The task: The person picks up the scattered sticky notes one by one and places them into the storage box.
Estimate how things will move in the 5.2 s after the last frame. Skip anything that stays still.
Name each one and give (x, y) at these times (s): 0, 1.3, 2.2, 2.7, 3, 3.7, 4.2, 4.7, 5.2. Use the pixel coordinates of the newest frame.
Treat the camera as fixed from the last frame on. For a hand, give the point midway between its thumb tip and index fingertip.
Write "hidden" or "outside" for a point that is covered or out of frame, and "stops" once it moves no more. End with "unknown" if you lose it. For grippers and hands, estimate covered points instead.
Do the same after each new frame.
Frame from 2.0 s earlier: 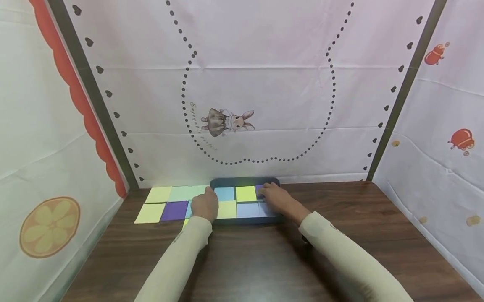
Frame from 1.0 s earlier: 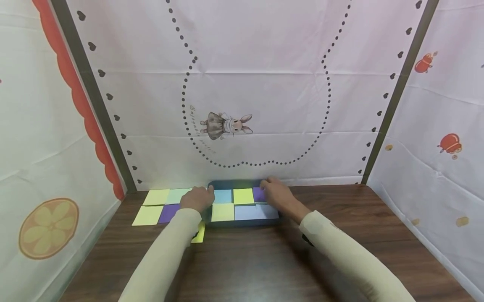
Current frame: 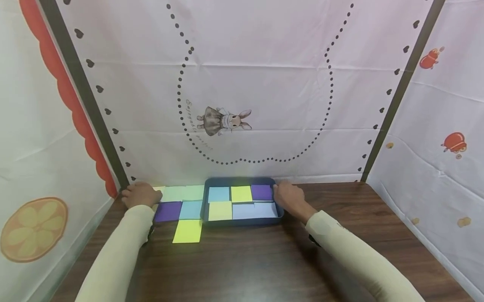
pale yellow sticky note: (157, 191) (157, 192) (155, 193) (152, 193) (151, 194) (175, 182) (210, 176) (225, 186) (229, 189)
left hand: (140, 193) (140, 194) (139, 192) (131, 194) (133, 194) (159, 178) (193, 176) (210, 187) (214, 189)

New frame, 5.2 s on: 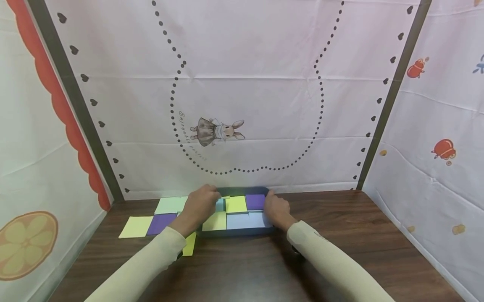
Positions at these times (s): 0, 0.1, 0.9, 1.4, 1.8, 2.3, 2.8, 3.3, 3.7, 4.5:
left hand: (208, 199) (207, 199) (203, 205) (203, 209) stops

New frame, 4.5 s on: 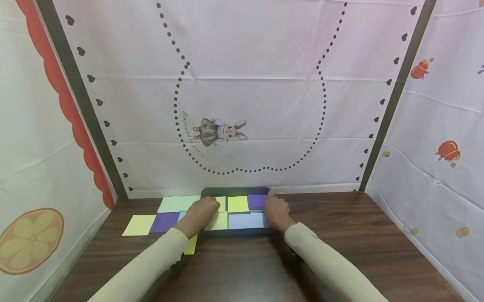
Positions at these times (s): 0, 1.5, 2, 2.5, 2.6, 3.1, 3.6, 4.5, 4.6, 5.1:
mint green sticky note: (170, 204) (170, 204) (170, 204) (169, 204) (169, 204) (170, 200) (170, 199) (175, 191) (177, 190) (191, 186)
left hand: (204, 210) (166, 202) (160, 202) (157, 200) (157, 200) (160, 195) (159, 191) (165, 183) (167, 182) (181, 177)

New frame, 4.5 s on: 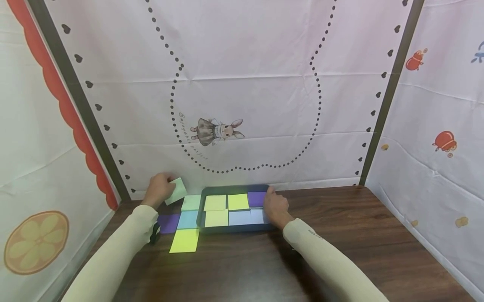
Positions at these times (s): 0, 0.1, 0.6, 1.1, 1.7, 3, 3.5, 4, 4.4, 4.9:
mint green sticky note: (175, 190) (177, 189) (189, 186) (207, 188) (215, 204) (217, 216) stops
left hand: (165, 184) (167, 183) (181, 178) (201, 178) (210, 196) (214, 209) (213, 210) (213, 210) (214, 210) (211, 206)

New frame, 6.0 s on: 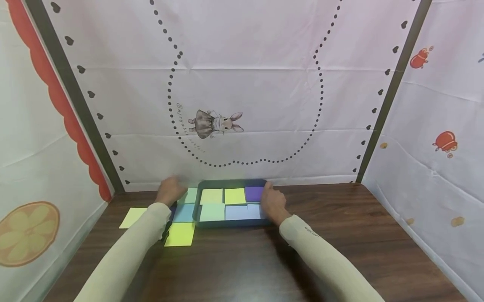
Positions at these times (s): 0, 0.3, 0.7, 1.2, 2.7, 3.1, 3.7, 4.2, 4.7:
mint green sticky note: (189, 195) (188, 195) (188, 196) (187, 196) (175, 190) (180, 182) (197, 173) (227, 178) (234, 194)
left hand: (175, 187) (180, 190) (178, 190) (175, 192) (160, 181) (164, 172) (181, 166) (208, 172) (218, 185)

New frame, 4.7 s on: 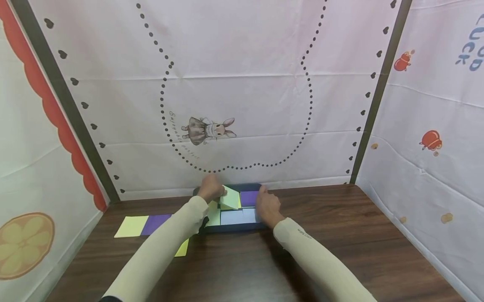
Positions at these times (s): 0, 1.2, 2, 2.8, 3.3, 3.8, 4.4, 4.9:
left hand: (213, 190) (214, 192) (212, 192) (189, 181) (161, 181) (131, 211) (128, 224) (126, 224)

